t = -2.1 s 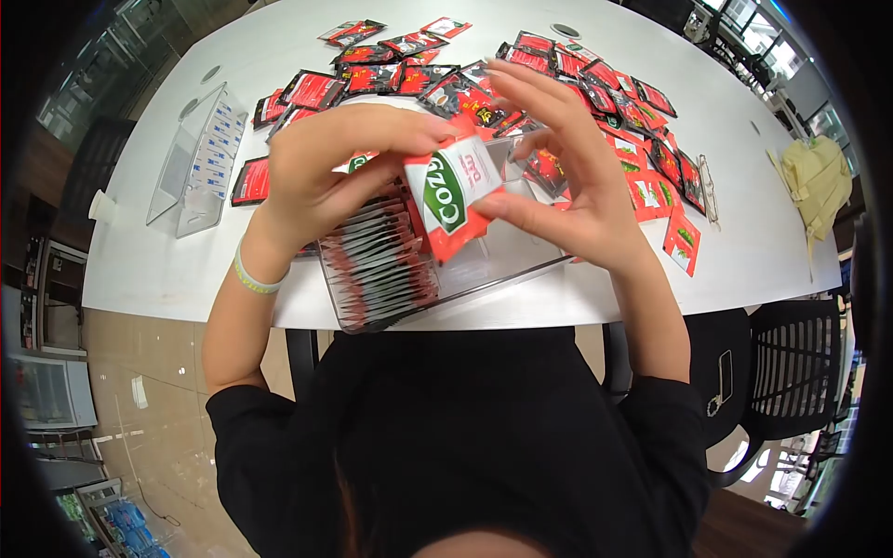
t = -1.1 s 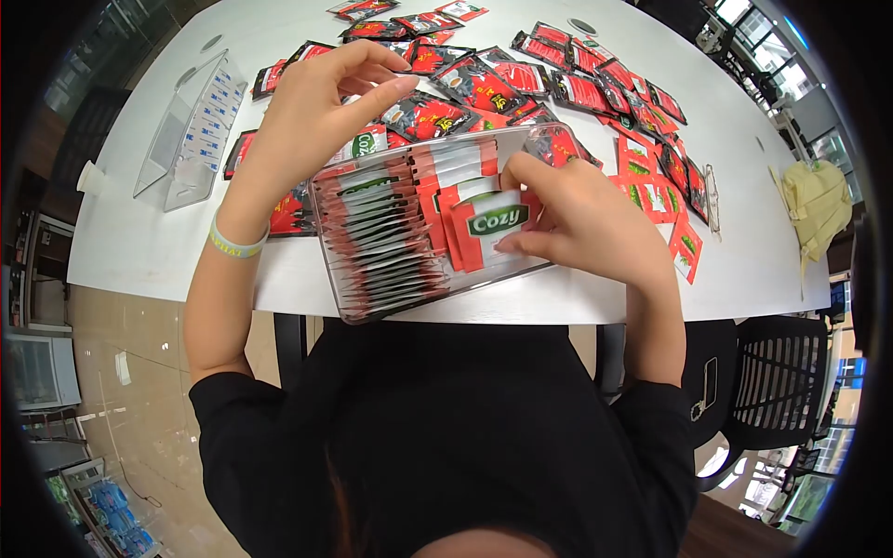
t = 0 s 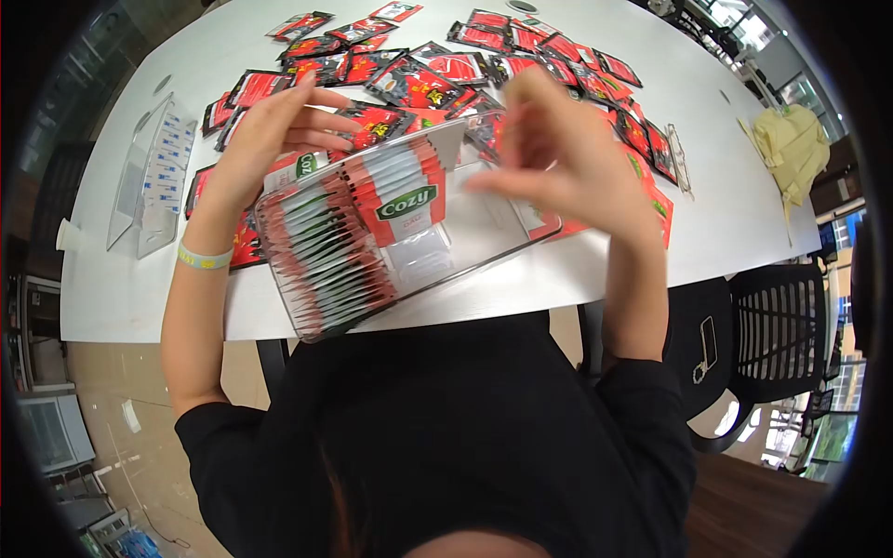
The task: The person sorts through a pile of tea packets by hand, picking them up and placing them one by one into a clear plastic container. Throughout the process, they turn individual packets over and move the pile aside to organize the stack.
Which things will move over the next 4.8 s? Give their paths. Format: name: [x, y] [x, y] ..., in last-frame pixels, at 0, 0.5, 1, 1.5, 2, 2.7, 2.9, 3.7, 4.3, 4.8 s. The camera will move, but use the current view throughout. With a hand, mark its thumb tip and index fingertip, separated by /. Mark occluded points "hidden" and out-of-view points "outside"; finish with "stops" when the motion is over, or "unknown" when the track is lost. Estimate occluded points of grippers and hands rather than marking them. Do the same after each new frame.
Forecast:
clear plastic container: [405, 226] [405, 226] [405, 226] [417, 217] [435, 204] [432, 206] stops
red and white Cozy tea packet: hidden [551, 181] [554, 118] [525, 94] [434, 213] [434, 215] [437, 210] [443, 232] [443, 232] [453, 226]
red and white Cozy tea packet: hidden hidden hidden hidden hidden hidden hidden hidden [590, 136] [574, 107]
left hand: [308, 75]/[343, 106] [342, 126]/[333, 116] [296, 118]/[303, 127] [275, 189]/[296, 186] [306, 152]/[310, 171] [307, 152]/[310, 172] [305, 150]/[310, 170] [307, 150]/[311, 169] [307, 151]/[314, 164] [444, 240]/[491, 109]
right hand: [474, 184]/[515, 130] [569, 191]/[568, 165] [599, 118]/[557, 104] [529, 120]/[548, 19] [494, 190]/[417, 104] [439, 215]/[471, 179] [450, 217]/[472, 179] [496, 175]/[539, 157] [597, 132]/[615, 110] [567, 116]/[586, 102]

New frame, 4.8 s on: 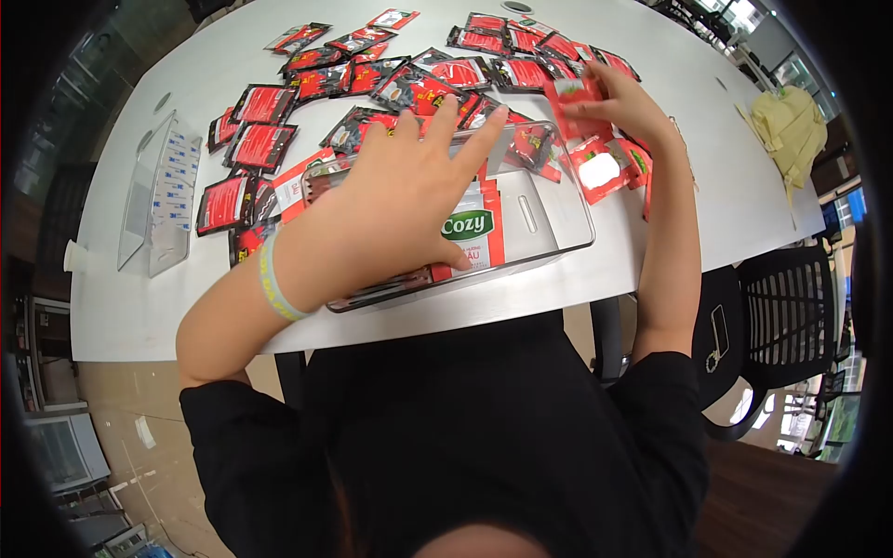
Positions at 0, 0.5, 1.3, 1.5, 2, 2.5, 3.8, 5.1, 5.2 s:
red and white Cozy tea packet: [469, 232] [462, 203] [457, 198] [457, 198] [457, 198] hidden hidden hidden hidden
red and white Cozy tea packet: [576, 106] [580, 58] [527, 163] [497, 205] [493, 185] [452, 217] [453, 209] stops
black and red sachet: hidden hidden hidden hidden hidden hidden [514, 65] [565, 72] [560, 68]
left hand: [460, 246]/[499, 115] [433, 210]/[468, 113] [439, 204]/[439, 141] [434, 209]/[446, 133] [426, 218]/[448, 140] [433, 216]/[448, 148] [428, 216]/[445, 133] stops
right hand: [570, 116]/[588, 100] [596, 66]/[569, 41] [549, 190]/[506, 111] [528, 198]/[473, 148] [511, 181]/[477, 138] [478, 219]/[457, 141] [545, 72]/[548, 60] [568, 40]/[576, 26] [570, 48]/[573, 30]

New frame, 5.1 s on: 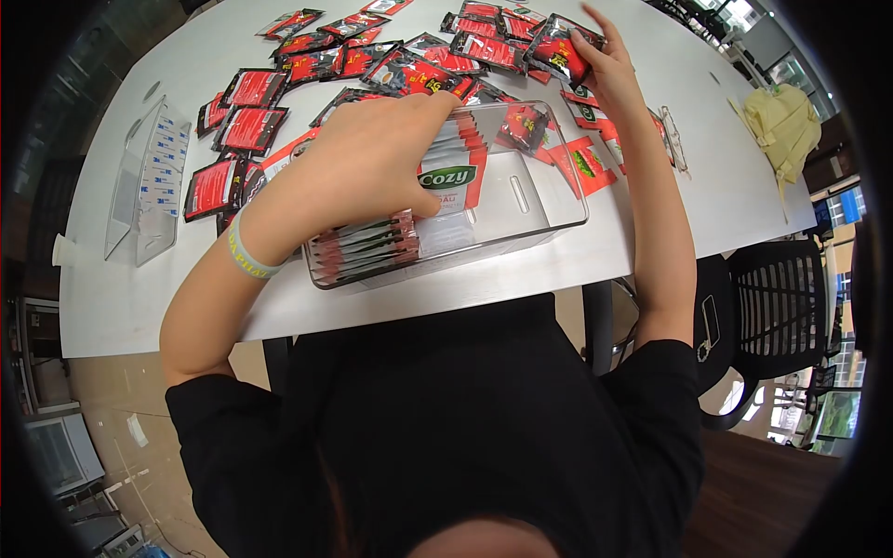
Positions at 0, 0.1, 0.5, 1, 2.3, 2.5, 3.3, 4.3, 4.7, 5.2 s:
black and red sachet: [562, 50] [556, 49] [515, 79] stops
red and white Cozy tea packet: [586, 110] [586, 110] [586, 110] [586, 110] [589, 79] [580, 57] [449, 199] stops
red and white Cozy tea packet: hidden hidden hidden hidden [603, 138] [603, 138] [603, 138] [603, 138] [617, 155] [601, 61]
left hand: [422, 192]/[443, 111] [424, 191]/[442, 110] [423, 189]/[443, 110] [428, 192]/[445, 109] [424, 194]/[446, 106] [427, 192]/[444, 108] [431, 213]/[467, 96] [420, 207]/[467, 97] stops
right hand: [564, 25]/[571, 13] [565, 34]/[568, 17] [569, 62]/[569, 34] [584, 85]/[579, 80] [596, 89]/[596, 68] [598, 80]/[588, 29] [460, 212]/[514, 181] [609, 144]/[584, 110] [607, 136]/[611, 116] [619, 62]/[621, 61]

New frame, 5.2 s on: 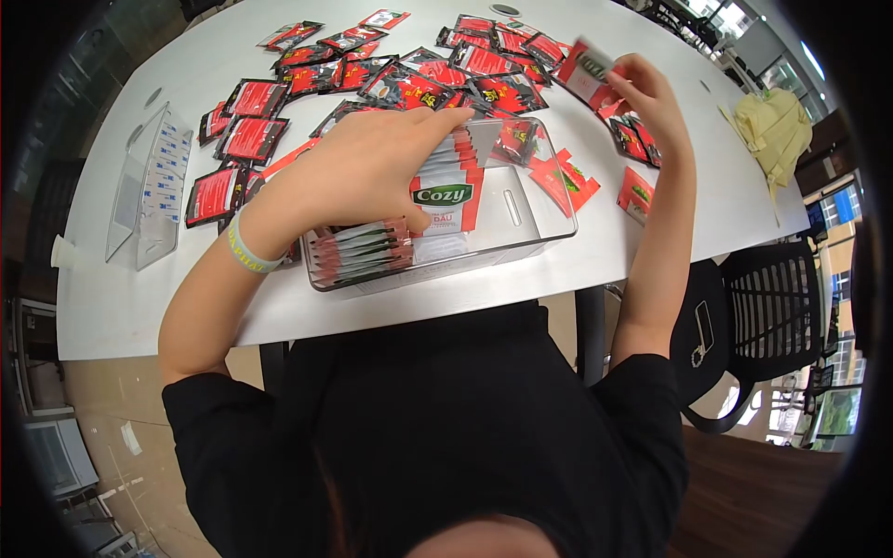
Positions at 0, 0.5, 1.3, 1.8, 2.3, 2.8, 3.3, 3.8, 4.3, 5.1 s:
red and white Cozy tea packet: [589, 74] [464, 216] [436, 203] [436, 203] [436, 203] [436, 203] hidden hidden hidden hidden
red and white Cozy tea packet: [565, 181] [565, 181] [565, 181] [569, 162] [566, 120] [573, 73] [450, 213] [434, 213] [433, 215] [438, 207]
red and white Cozy tea packet: [660, 225] [660, 225] [660, 225] [660, 225] [660, 225] [660, 225] [660, 225] [660, 225] [660, 225] [648, 208]
left hand: [415, 211]/[461, 111] [406, 214]/[470, 109] [415, 221]/[487, 120] [412, 209]/[476, 106] [413, 211]/[477, 108] [417, 210]/[477, 105] [410, 210]/[477, 100] [394, 257]/[407, 95] [360, 234]/[376, 122] [468, 277]/[507, 227]
right hand: [606, 74]/[608, 72] [488, 227]/[494, 201] [588, 141]/[593, 116] [574, 175]/[585, 150] [585, 123]/[574, 108] [593, 109]/[584, 93] [487, 226]/[466, 221] [462, 237]/[447, 225] [481, 284]/[448, 229] [633, 205]/[646, 186]

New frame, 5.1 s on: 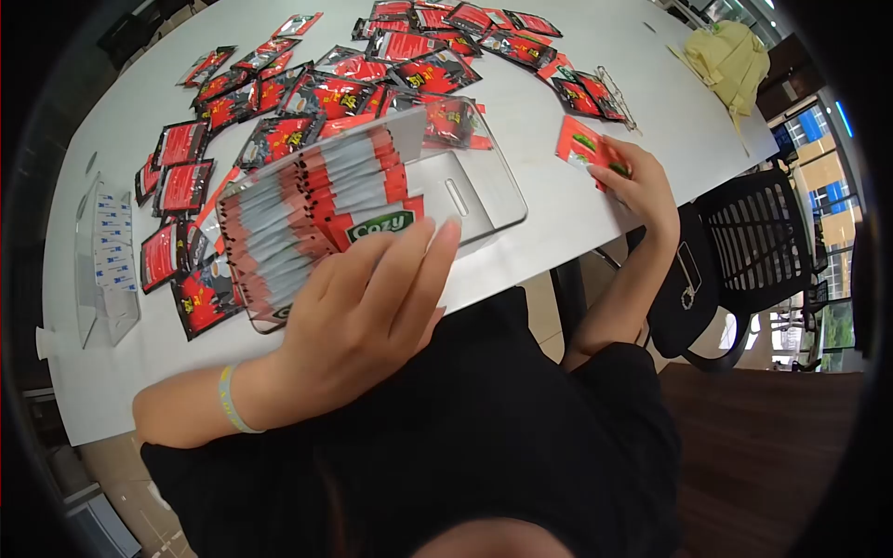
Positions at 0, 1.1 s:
red and white Cozy tea packet: [610, 165] [437, 187]
left hand: [416, 296]/[446, 235] [393, 278]/[383, 246]
right hand: [593, 166]/[604, 143] [460, 203]/[437, 171]

